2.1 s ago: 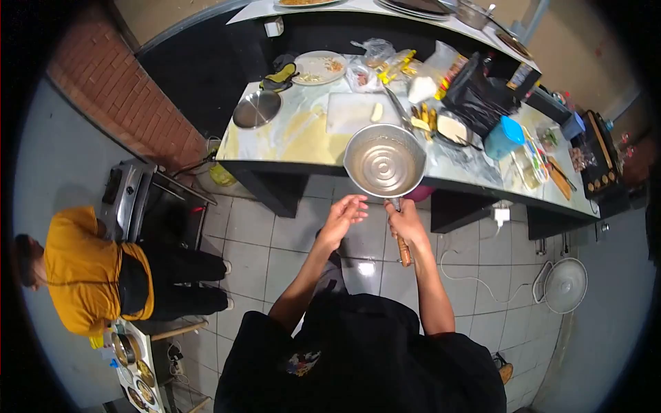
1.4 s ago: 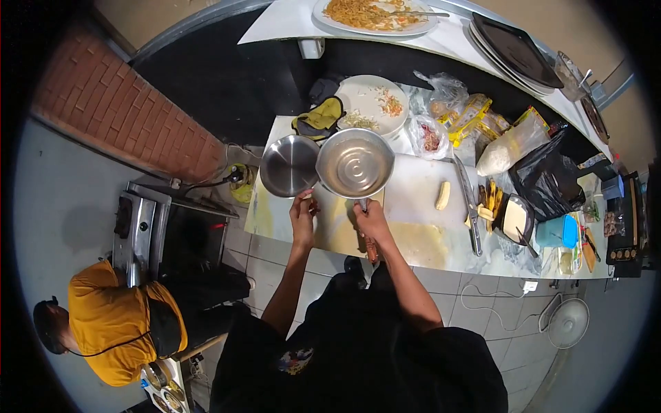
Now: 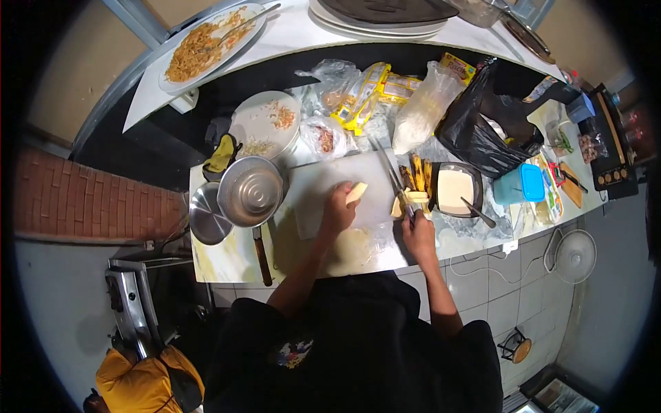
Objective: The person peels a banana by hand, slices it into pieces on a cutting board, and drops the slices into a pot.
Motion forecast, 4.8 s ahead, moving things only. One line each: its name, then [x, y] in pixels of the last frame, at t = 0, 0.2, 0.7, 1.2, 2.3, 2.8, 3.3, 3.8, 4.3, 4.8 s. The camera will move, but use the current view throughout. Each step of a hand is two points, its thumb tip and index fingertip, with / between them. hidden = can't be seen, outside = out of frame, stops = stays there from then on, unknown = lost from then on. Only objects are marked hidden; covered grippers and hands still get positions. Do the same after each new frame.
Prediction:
peeled banana: [355, 193] [351, 193] [362, 188] [368, 188] [394, 186] [392, 191] [395, 195] [394, 204] stops
large kitchen knife: [397, 184] [395, 176] [386, 200] [405, 192] [372, 189] [369, 196] [371, 191] [372, 186] [373, 180] [407, 177]
left hand: [357, 199]/[351, 181] [355, 199]/[354, 189] [365, 196]/[368, 188] [376, 193]/[376, 185] [388, 208]/[387, 177] [386, 205]/[388, 176] [385, 206]/[388, 178] [384, 204]/[391, 192] [388, 205]/[398, 198] [392, 205]/[403, 193]
right hand: [405, 219]/[415, 220] [406, 208]/[404, 223] [393, 222]/[392, 241] [411, 218]/[409, 232] [401, 221]/[408, 189] [400, 226]/[409, 189] unknown

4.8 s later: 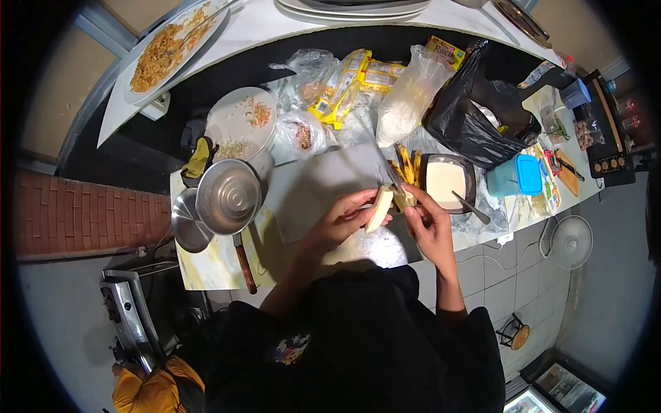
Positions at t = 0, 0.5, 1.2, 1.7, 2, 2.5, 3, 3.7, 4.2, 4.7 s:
peeled banana: [379, 209] [369, 196] [365, 188] [364, 183] [362, 186] [368, 187] [371, 191] stops
large kitchen knife: [390, 176] [398, 179] [399, 177] [399, 179] [395, 183] [369, 189] [340, 216] [341, 209] stops
left hand: [375, 208]/[387, 193] [360, 187]/[377, 181] [352, 173]/[371, 173] [351, 166]/[378, 165] [353, 168]/[373, 168] [358, 174]/[371, 172] [359, 172]/[373, 174] [360, 172]/[374, 174] [363, 173]/[381, 180] [361, 168]/[377, 176]
right hand: [403, 211]/[404, 190] [412, 208]/[413, 201] [410, 206]/[411, 208] [412, 214]/[415, 198] [408, 216]/[411, 200] [395, 226]/[400, 198] [378, 243]/[380, 207] [378, 238]/[380, 205] stops

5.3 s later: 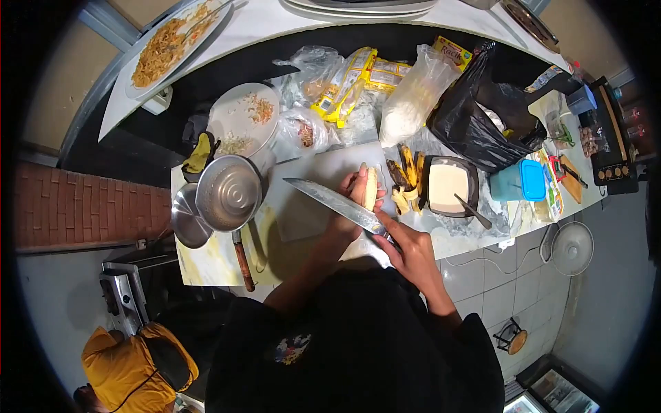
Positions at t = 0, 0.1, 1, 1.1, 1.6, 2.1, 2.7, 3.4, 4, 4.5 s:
peeled banana: [371, 189] [370, 189] [369, 190] [370, 190] [372, 191] [375, 192] [378, 196] [377, 196] [379, 206] [379, 206]
large kitchen knife: [344, 206] [344, 207] [343, 206] [343, 206] [345, 203] [348, 197] [349, 197] [347, 200] [358, 186] [354, 189]
left hand: [360, 165]/[370, 177] [360, 164]/[370, 177] [361, 176]/[373, 184] [360, 173]/[372, 184] [362, 170]/[376, 185] [364, 174]/[377, 183] [368, 178]/[381, 185] [370, 183]/[380, 185] [376, 190]/[382, 187] [375, 192]/[381, 187]
right hand: [379, 240]/[379, 212] [379, 239]/[379, 211] [376, 238]/[380, 206] [376, 238]/[380, 206] [378, 235]/[381, 204] [381, 232]/[388, 198] [381, 231]/[393, 195] [382, 232]/[393, 195] [389, 224]/[402, 188] [386, 226]/[401, 188]

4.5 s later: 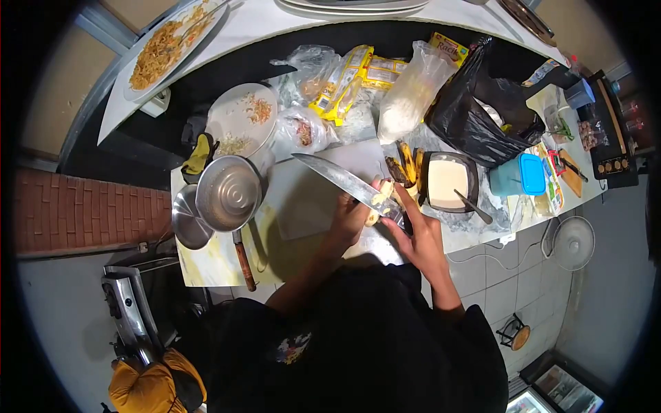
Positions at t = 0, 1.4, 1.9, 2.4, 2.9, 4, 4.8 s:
peeled banana: [379, 202] [368, 195] [374, 187] [377, 187] [370, 189] [378, 192] [382, 196]
large kitchen knife: [353, 186] [374, 173] [344, 202] [349, 192] [380, 173] [354, 206] [348, 212]
left hand: [374, 189]/[380, 183] [351, 171]/[374, 179] [363, 172]/[377, 162] [367, 179]/[382, 166] [354, 170]/[371, 168] [370, 175]/[386, 170] [372, 188]/[382, 169]
right hand: [386, 222]/[400, 184] [396, 215]/[407, 190] [380, 233]/[388, 198] [383, 229]/[388, 196] [404, 216]/[418, 188] [388, 235]/[396, 207] [382, 240]/[393, 205]

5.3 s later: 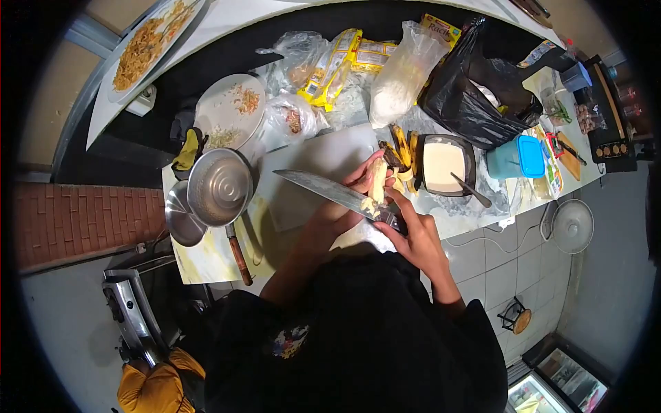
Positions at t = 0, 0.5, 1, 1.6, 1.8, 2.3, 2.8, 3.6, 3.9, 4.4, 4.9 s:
peeled banana: [378, 182] [380, 183] [381, 185] [379, 189] [378, 191] [377, 194] [376, 197] [374, 197] [374, 192] stops
large kitchen knife: [341, 196] [342, 190] [343, 184] [347, 177] [349, 174] [353, 168] [355, 167] [366, 160] [385, 149] [367, 162] [364, 159]
left hand: [368, 176]/[379, 153] [368, 172]/[384, 156] [368, 170]/[388, 157] [368, 182]/[384, 161] [367, 180]/[384, 161] [372, 180]/[387, 163] [376, 195]/[386, 164] [370, 179]/[386, 169] [366, 176]/[382, 172] [368, 179]/[383, 176] [371, 182]/[380, 174]
right hand: [379, 226]/[390, 189] [378, 222]/[393, 183] [379, 219]/[397, 178] [382, 210]/[397, 177] [382, 208]/[399, 175] [384, 204]/[397, 170] [387, 205]/[395, 176] [390, 202]/[396, 178] [401, 197]/[404, 176] [393, 207]/[394, 180] [390, 208]/[393, 178]

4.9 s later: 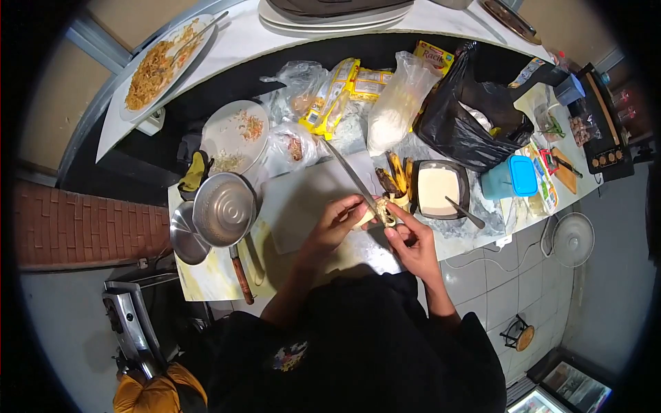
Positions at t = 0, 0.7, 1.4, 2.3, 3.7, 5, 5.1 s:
peeled banana: [368, 216] [370, 213] [372, 214] [357, 207] hidden [352, 205] [353, 206]
large kitchen knife: [360, 186] [366, 186] [387, 183] [381, 188] [370, 186] [373, 194] [376, 194]
left hand: [366, 207]/[375, 200] [367, 210]/[371, 198] [368, 209]/[375, 198] [350, 196]/[358, 193] unknown
right hand: [385, 232]/[387, 203] [386, 229]/[384, 203] [400, 224]/[397, 207] [397, 226]/[401, 216] [392, 219]/[397, 208] [382, 225]/[384, 203] [383, 224]/[387, 203]

